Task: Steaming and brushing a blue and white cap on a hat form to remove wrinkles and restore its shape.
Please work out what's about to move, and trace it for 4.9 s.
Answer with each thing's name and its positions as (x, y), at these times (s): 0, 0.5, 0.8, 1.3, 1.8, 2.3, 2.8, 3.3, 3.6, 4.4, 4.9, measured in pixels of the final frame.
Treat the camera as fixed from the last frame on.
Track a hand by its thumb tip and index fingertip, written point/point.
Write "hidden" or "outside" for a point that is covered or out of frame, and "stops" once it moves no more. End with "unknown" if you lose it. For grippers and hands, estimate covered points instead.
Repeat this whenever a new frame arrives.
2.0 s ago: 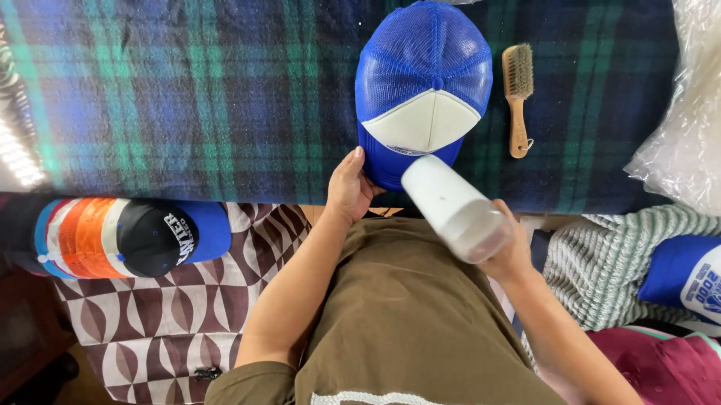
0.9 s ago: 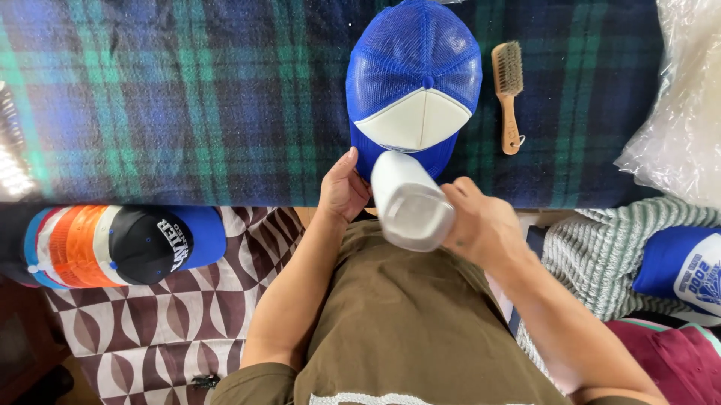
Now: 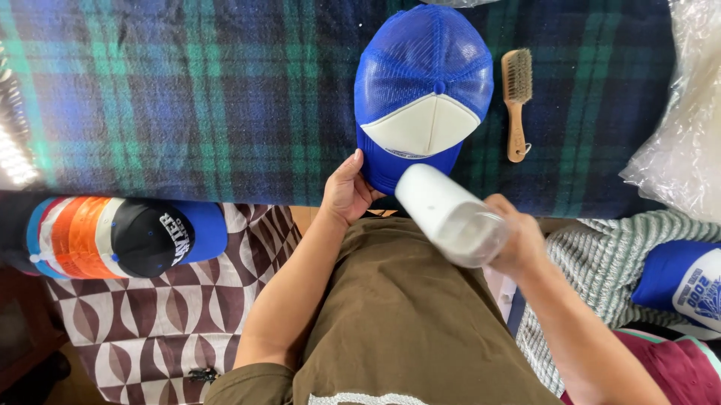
white handheld garment steamer: (449, 215) (346, 179) (422, 209) (516, 169) (372, 186) (428, 209) (520, 199) (571, 18) (565, 75) (219, 68) (308, 76)
left hand: (360, 149)/(370, 155) (349, 149)/(366, 155) (357, 144)/(371, 146) (359, 144)/(371, 151) (349, 152)/(366, 157) (361, 146)/(370, 148) (347, 114)/(332, 86) (394, 43)/(409, 20) (381, 32)/(387, 15) (290, 178)/(283, 127) (298, 143)/(284, 120)
right hand: (469, 245)/(479, 224) (369, 206)/(397, 186) (447, 229)/(456, 212) (512, 215)/(523, 188) (405, 216)/(412, 190) (464, 231)/(463, 211) (510, 214)/(536, 188) (548, 83)/(564, 58) (556, 111)/(559, 115) (520, 112)/(542, 106) (530, 120)/(553, 104)

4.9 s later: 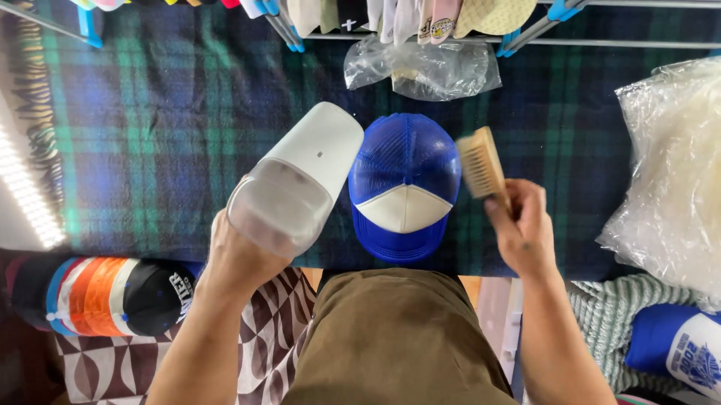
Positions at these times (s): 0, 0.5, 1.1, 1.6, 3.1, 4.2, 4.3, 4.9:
white handheld garment steamer: (299, 178) (350, 165) (525, 94) (520, 82) (509, 63) (584, 173) (587, 173) (543, 75)
wooden bristle brush: (487, 175) (455, 119) (496, 172) (490, 204) (446, 184) (501, 228) (502, 233) (463, 210)
left hand: (289, 232)/(277, 213) (326, 207)/(326, 163) (463, 117)/(454, 116) (489, 95)/(484, 85) (471, 80)/(461, 71) (529, 198)/(526, 170) (526, 198)/(528, 173) (469, 104)/(464, 94)
right hand: (493, 202)/(511, 188) (472, 140)/(466, 135) (501, 189)/(500, 178) (509, 239)/(510, 214) (460, 220)/(465, 198) (500, 239)/(500, 229) (503, 241)/(502, 232) (470, 239)/(474, 218)

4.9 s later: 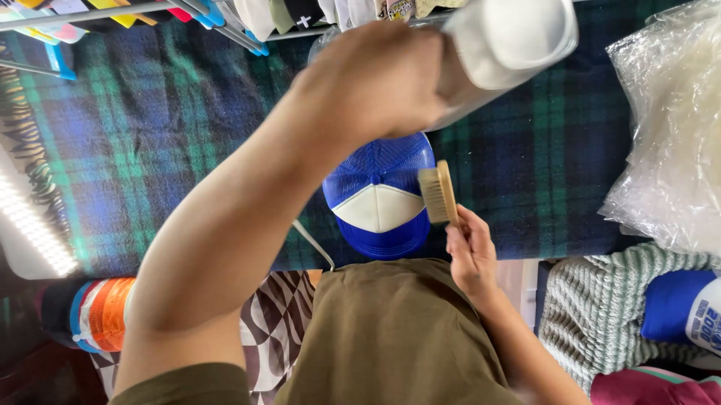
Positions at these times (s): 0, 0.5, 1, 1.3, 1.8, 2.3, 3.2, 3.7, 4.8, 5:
white handheld garment steamer: (490, 56) (321, 83) (469, 124) (539, 108) (521, 53) (354, 129) (270, 78) (247, 141) (263, 122) (252, 145)
wooden bristle brush: (443, 200) (429, 164) (483, 178) (475, 191) (436, 196) (456, 102) (416, 149) (392, 67) (471, 160) (496, 199)
left hand: (415, 98)/(413, 86) (310, 153)/(282, 127) (400, 161)/(390, 145) (490, 154)/(481, 131) (457, 98)/(457, 69) (325, 185)/(303, 149) (264, 117)/(262, 112) (253, 184)/(238, 169) (256, 150)/(261, 156) (252, 174)/(256, 172)
right hand: (455, 229)/(457, 206) (454, 199)/(456, 174) (490, 188)/(485, 177) (484, 216)/(481, 204) (456, 226)/(455, 202) (475, 134)/(472, 112) (452, 174)/(446, 150) (419, 71)/(414, 61) (486, 183)/(480, 171) (509, 211)/(499, 208)

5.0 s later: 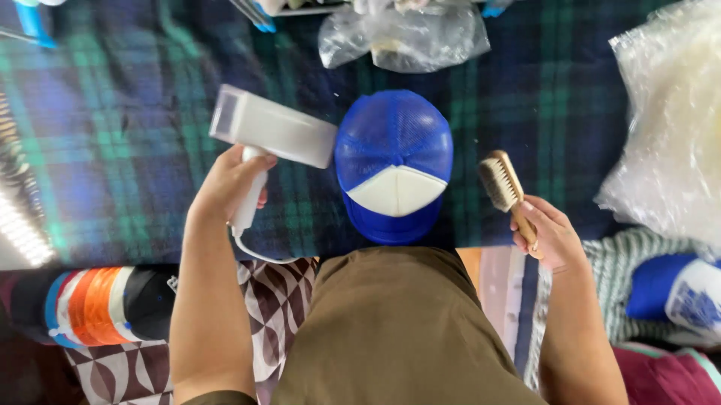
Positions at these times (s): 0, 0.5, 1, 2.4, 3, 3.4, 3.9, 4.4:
white handheld garment steamer: (273, 128) (280, 147) (290, 160) (293, 161) (284, 182) (256, 205) (363, 134) (449, 105)
wooden bristle brush: (509, 194) (472, 183) (396, 76) (480, 114) (335, 173) (346, 73) (458, 67) (531, 135)
left hand: (273, 158)/(274, 157) (286, 197)/(269, 197) (297, 207)/(275, 196) (301, 201)/(301, 207) (296, 207)/(293, 202) (270, 231)/(266, 218) (331, 182)/(313, 152) (392, 145)/(379, 112)
right hand: (523, 205)/(512, 202) (501, 209)/(495, 184) (417, 77)/(414, 71) (507, 144)/(507, 123) (376, 167)/(372, 169) (380, 64)/(376, 71) (492, 92)/(490, 73) (523, 135)/(511, 125)

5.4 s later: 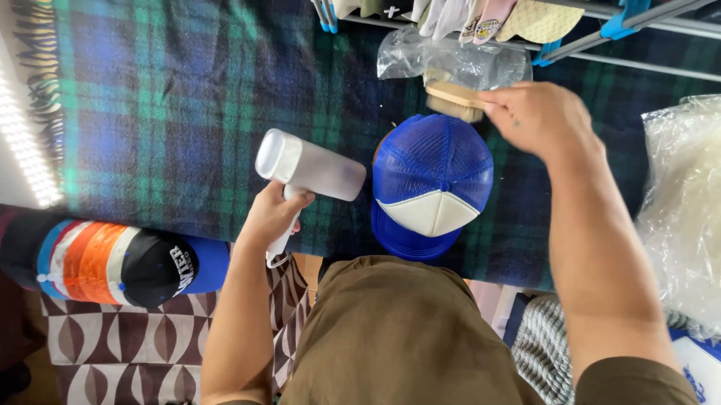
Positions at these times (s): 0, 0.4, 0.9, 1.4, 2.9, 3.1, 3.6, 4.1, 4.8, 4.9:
white handheld garment steamer: (310, 166) (364, 136) (566, 124) (549, 73) (392, 41) (385, 102) (402, 58) (319, 163) (395, 236) (416, 229)
wooden bristle brush: (462, 100) (496, 110) (545, 179) (523, 182) (449, 135) (463, 104) (509, 150) (437, 182) (479, 105) (479, 111)
left hand: (310, 194)/(300, 188) (350, 187)/(337, 155) (492, 145)/(488, 131) (511, 91)/(509, 76) (377, 110)/(351, 74) (371, 155)/(353, 127) (383, 90)/(366, 81) (316, 188)/(318, 179) (372, 268)/(360, 239) (391, 264)/(372, 236)
right hand: (492, 104)/(482, 97) (523, 141)/(524, 120) (549, 186)/(545, 180) (536, 215)/(534, 199) (487, 153)/(491, 158) (496, 125)/(491, 112) (524, 173)/(517, 159) (485, 198)/(473, 184) (479, 139)/(494, 138) (480, 140)/(493, 140)

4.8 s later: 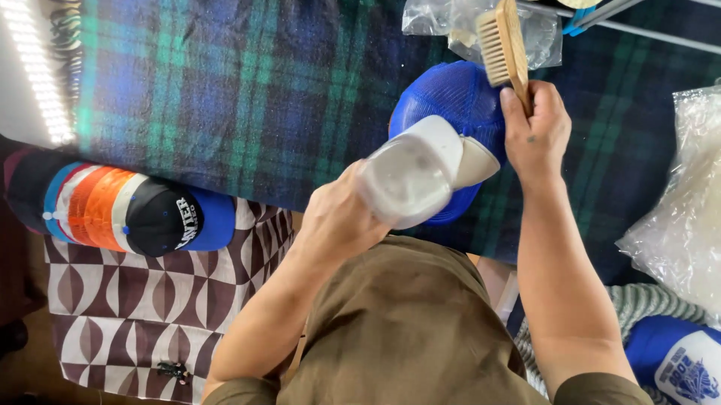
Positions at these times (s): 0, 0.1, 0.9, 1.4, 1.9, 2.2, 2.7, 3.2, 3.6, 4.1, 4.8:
white handheld garment steamer: (410, 172) (433, 164) (375, 212) (386, 213) (392, 200) (366, 204) (307, 190) (338, 194) (411, 188) (359, 220) (348, 182)
wooden bristle brush: (507, 51) (507, 56) (515, 59) (512, 50) (515, 51) (517, 49) (423, 183) (496, 14) (524, 85) (545, 112) (543, 117)
left hand: (383, 205)/(374, 174) (404, 201)/(386, 170) (398, 213)/(388, 188) (385, 221)/(379, 209) (385, 230)/(376, 202) (391, 211)/(377, 178) (355, 225)/(334, 186) (355, 241)/(332, 196) (391, 216)/(383, 193) (389, 226)/(377, 200) (415, 221)/(404, 183)
right hand: (504, 88)/(520, 88) (506, 88)/(519, 90) (509, 92)/(517, 96) (508, 90)/(518, 93) (508, 88)/(520, 89) (512, 88)/(523, 88) (452, 190)/(460, 171) (511, 46)/(515, 38) (529, 120)/(524, 114) (533, 142)/(522, 146) (539, 153)/(547, 146)

